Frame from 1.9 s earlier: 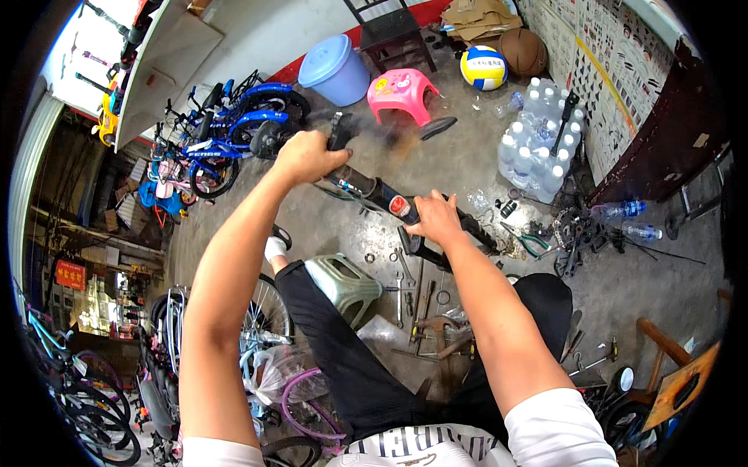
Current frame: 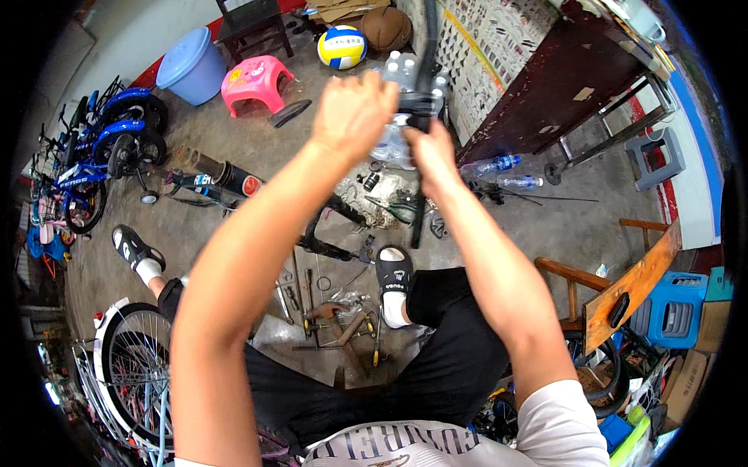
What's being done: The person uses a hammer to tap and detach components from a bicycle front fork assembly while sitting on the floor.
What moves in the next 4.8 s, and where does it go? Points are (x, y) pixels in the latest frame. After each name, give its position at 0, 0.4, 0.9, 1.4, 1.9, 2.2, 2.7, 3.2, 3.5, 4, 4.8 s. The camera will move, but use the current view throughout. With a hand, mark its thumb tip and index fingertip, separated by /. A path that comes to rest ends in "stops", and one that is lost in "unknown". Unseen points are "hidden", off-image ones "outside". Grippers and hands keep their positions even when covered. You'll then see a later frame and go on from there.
black handlebar with stem: (421, 107) (474, 173) (463, 177) (423, 202) stops
black bicycle frame with front fork: (243, 183) (243, 183) (243, 183) (243, 183) (246, 189) (261, 176) (246, 179) (244, 191) (247, 193) (249, 187) (241, 195)
left hand: (378, 118)/(372, 94) (324, 306)/(320, 300) (329, 329)/(325, 326) (338, 321)/(333, 317) (337, 318)/(331, 313) (305, 265)/(284, 252) (295, 216)/(278, 216) (286, 234)/(274, 224) (287, 231)/(275, 221) (289, 228)/(283, 212) (303, 320)/(303, 322)
right hand: (399, 128)/(405, 120) (466, 189)/(468, 185) (462, 188)/(469, 182) (361, 146)/(363, 139) (229, 177)/(249, 148) (255, 193)/(263, 175) (230, 197)/(237, 179) (219, 214)/(221, 180) (218, 198)/(218, 171) (217, 199)/(216, 175) (221, 182)/(226, 164)

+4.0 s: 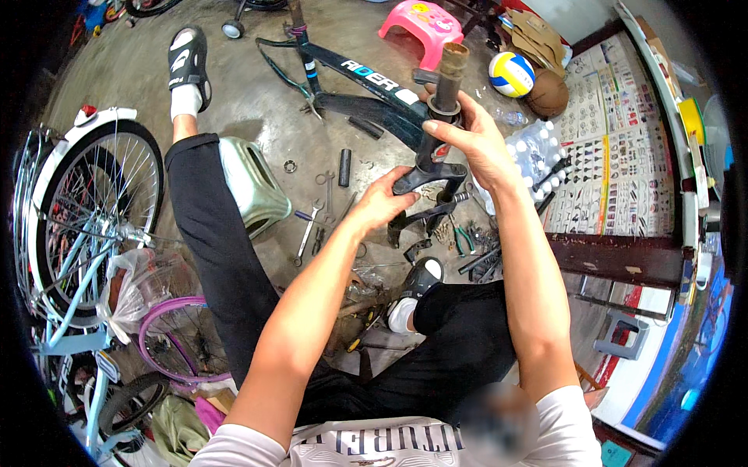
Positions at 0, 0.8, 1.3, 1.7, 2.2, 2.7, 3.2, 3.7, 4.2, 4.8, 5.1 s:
claw hammer with wooden handle: (360, 307) (360, 307) (360, 307) (360, 307) (371, 301) (368, 273) (356, 177) (360, 185) (355, 214) (376, 182) (359, 192)
left hand: (418, 197)/(415, 173) (310, 268)/(305, 268) (340, 313)/(327, 307) (341, 319)/(334, 306) (359, 313)/(351, 304) (364, 285)/(365, 289) (353, 180)/(363, 188) (367, 186)/(364, 175) (368, 222)/(356, 207) (381, 183)/(384, 189) (366, 191)/(371, 200)
right hand: (432, 125)/(430, 95) (448, 115)/(444, 96) (449, 126)/(449, 96) (439, 139)/(440, 114) (434, 140)/(440, 120) (437, 125)/(449, 97) (440, 125)/(442, 94) (442, 79)/(434, 66) (454, 69)/(442, 57) (447, 73)/(438, 56) (447, 71)/(435, 56)

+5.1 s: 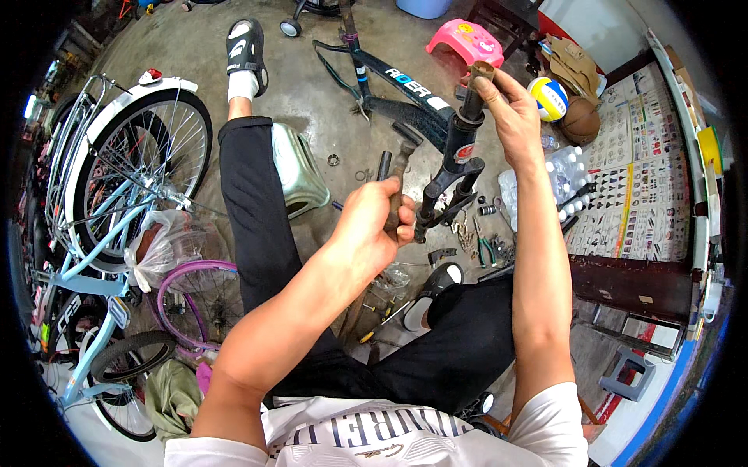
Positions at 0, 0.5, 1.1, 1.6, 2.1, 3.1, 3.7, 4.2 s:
black bicycle frame with front fork: (459, 142) (458, 139) (451, 139) (461, 130) (450, 130) (448, 123) (446, 117) (437, 116)
claw hammer with wooden handle: (399, 169) (421, 150) (417, 146) (397, 151) (383, 156) (373, 173) (414, 130) (363, 163)
left hand: (404, 174)/(407, 182) (413, 164)/(415, 173) (415, 161)/(416, 173) (395, 163)/(399, 173) (397, 157)/(400, 167) (378, 177)/(382, 178) (409, 143)/(413, 144) (377, 164)/(382, 169)
right hand: (478, 83)/(470, 71) (475, 80)/(469, 69) (463, 72)/(470, 64) (460, 59)/(481, 64) (448, 54)/(482, 63) (451, 46)/(470, 42) (448, 40)/(471, 37) (434, 41)/(458, 39)

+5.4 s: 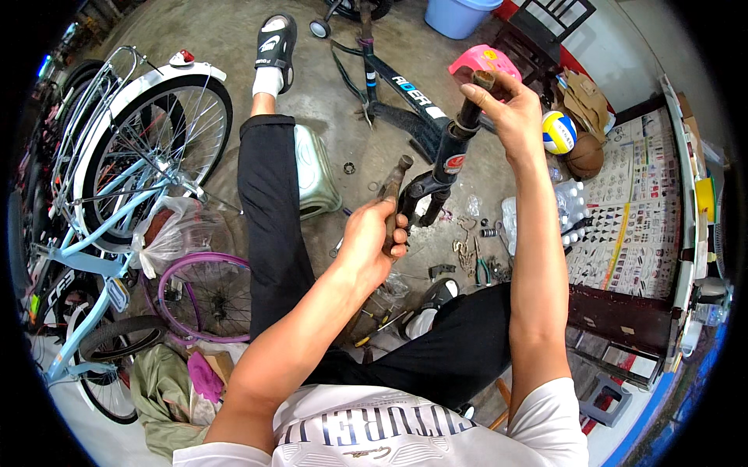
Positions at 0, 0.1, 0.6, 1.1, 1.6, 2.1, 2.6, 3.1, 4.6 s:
claw hammer with wooden handle: (392, 193) (389, 188) (396, 178) (422, 152) (389, 199) (405, 144) (390, 169) (369, 184) (389, 174)
left hand: (392, 200)/(395, 205) (393, 193)/(395, 198) (410, 172)/(412, 173) (421, 169)/(424, 170) (389, 211)/(393, 213) (409, 155)/(411, 163) (398, 173)/(399, 179) (389, 182)/(389, 185) (402, 182)/(402, 185)
right hand: (466, 87)/(475, 80) (464, 87)/(474, 81) (465, 86)/(476, 79) (479, 83)/(487, 76) (479, 85)/(486, 76) (479, 87)/(487, 81) (484, 83)/(490, 77) (480, 87)/(486, 77) (480, 75)/(496, 77)

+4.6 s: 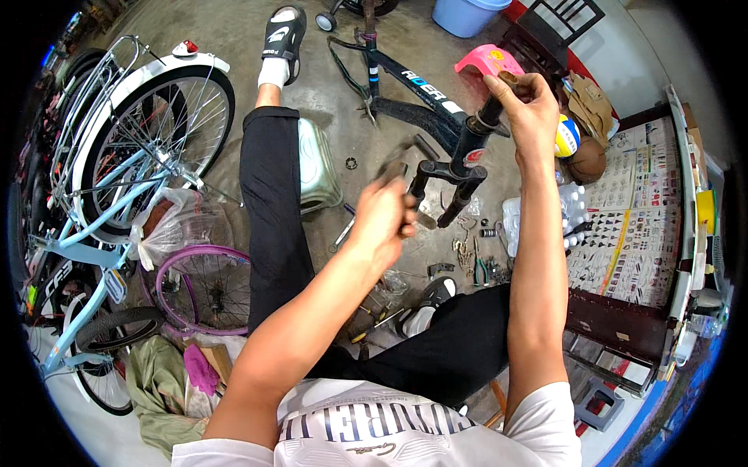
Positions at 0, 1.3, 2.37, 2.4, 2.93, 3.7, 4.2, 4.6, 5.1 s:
black bicycle frame with front fork: (470, 145) (486, 146) (477, 144) (475, 143) (425, 153) (419, 152) (428, 151) (424, 153) (439, 151)
claw hammer with wooden handle: (394, 173) (389, 233) (361, 236) (362, 234) (388, 183) (349, 191) (401, 162) (368, 208) (354, 193)
left hand: (406, 181)/(406, 185) (393, 247)/(395, 244) (364, 243)/(366, 241) (366, 242)/(367, 240) (391, 192)/(394, 186) (366, 192)/(373, 197) (400, 179)/(403, 178) (370, 218)/(374, 221) (358, 197)/(363, 204)
right hand: (490, 77)/(506, 80) (527, 109)/(524, 88) (522, 89)/(528, 79) (520, 89)/(528, 79) (471, 83)/(465, 72) (444, 83)/(442, 69) (460, 77)/(459, 65) (455, 82)/(445, 69) (464, 87)/(471, 78)

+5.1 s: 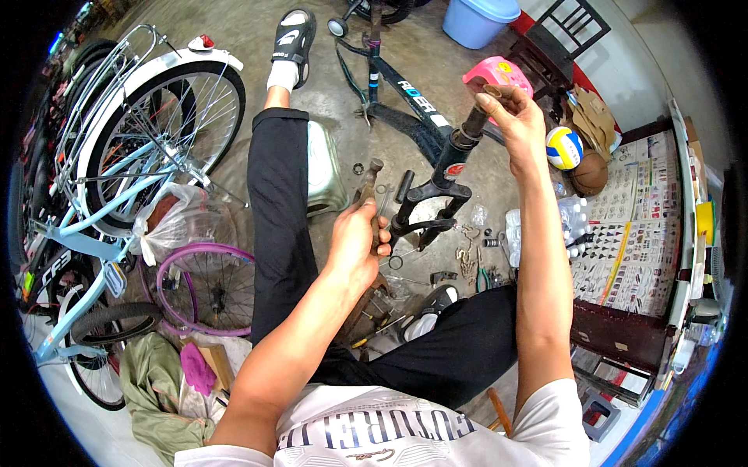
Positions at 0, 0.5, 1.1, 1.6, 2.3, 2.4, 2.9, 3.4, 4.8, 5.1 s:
claw hammer with wooden handle: (368, 196) (390, 171) (381, 185) (394, 166) (384, 196) (386, 204) (397, 229) (407, 247) (439, 207) (417, 239)
left hand: (372, 200)/(377, 207) (401, 181)/(403, 184) (386, 192)/(388, 192) (400, 176)/(397, 166) (390, 211)/(381, 197) (390, 224)/(379, 196) (405, 250)/(403, 256) (418, 251)/(418, 263) (451, 208)/(448, 224) (432, 233)/(433, 247)
right hand: (479, 98)/(486, 89) (478, 96)/(484, 91) (478, 95)/(482, 90) (475, 97)/(482, 89) (482, 93)/(479, 85) (483, 92)/(476, 82) (490, 90)/(484, 81) (477, 81)/(478, 74) (473, 80)/(477, 77) (468, 81)/(473, 77)

